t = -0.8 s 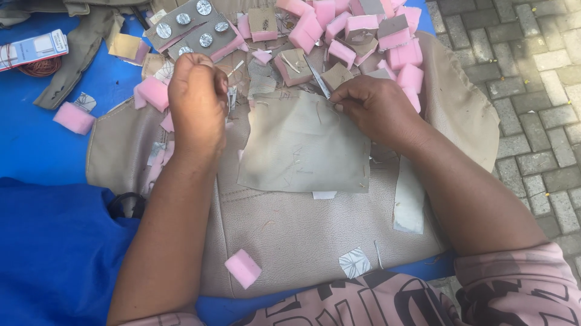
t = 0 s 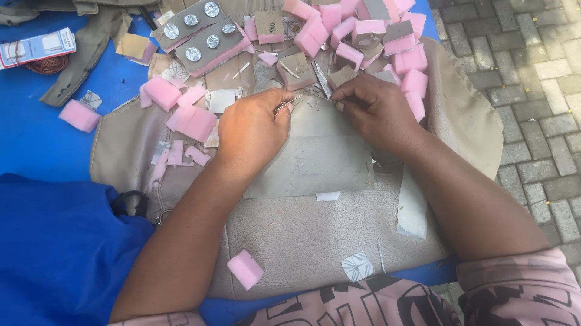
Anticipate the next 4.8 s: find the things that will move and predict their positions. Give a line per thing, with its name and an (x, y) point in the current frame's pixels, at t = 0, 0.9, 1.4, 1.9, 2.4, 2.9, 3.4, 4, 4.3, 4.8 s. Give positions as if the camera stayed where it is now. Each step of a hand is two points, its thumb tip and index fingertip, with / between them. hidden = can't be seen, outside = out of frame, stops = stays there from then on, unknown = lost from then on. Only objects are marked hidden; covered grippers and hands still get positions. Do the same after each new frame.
grey-green fabric piece: (310, 149) (307, 144) (308, 154) (314, 148) (301, 145) (306, 140) (305, 142) (313, 154) (317, 157) (308, 164)
sewing needle with thread: hidden hidden (321, 108) (441, 63) (316, 97) (294, 178) (294, 178) (373, 90) (332, 96) (300, 125)
left hand: (281, 106)/(290, 97) (269, 97)/(277, 88) (313, 128)/(333, 126) (288, 95)/(291, 76) (259, 105)/(270, 85) (271, 98)/(278, 83) (274, 122)/(274, 114) (265, 138)/(275, 111) (283, 133)/(281, 125) (281, 134)/(282, 128)
right hand: (341, 100)/(333, 97) (343, 103)/(335, 97) (328, 111)/(320, 99) (436, 83)/(426, 80) (327, 113)/(310, 105) (299, 178)/(297, 171) (304, 171)/(304, 171) (373, 94)/(384, 101) (356, 100)/(339, 99) (324, 124)/(317, 125)

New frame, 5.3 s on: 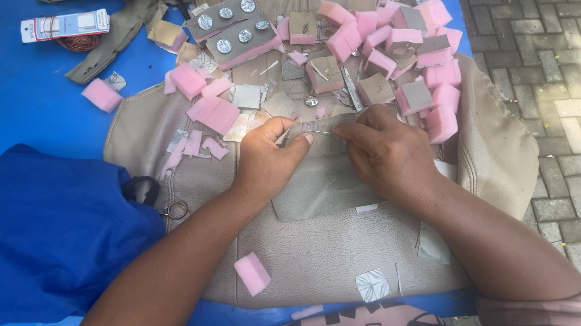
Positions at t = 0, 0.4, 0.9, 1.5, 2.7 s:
left hand: (302, 135)/(304, 134) (302, 136)/(302, 139) (310, 140)/(307, 147) (290, 132)/(302, 139) (305, 131)/(301, 151)
right hand: (351, 130)/(342, 134) (352, 130)/(342, 133) (341, 135)/(328, 135) (345, 123)/(333, 127) (327, 135)/(325, 131)

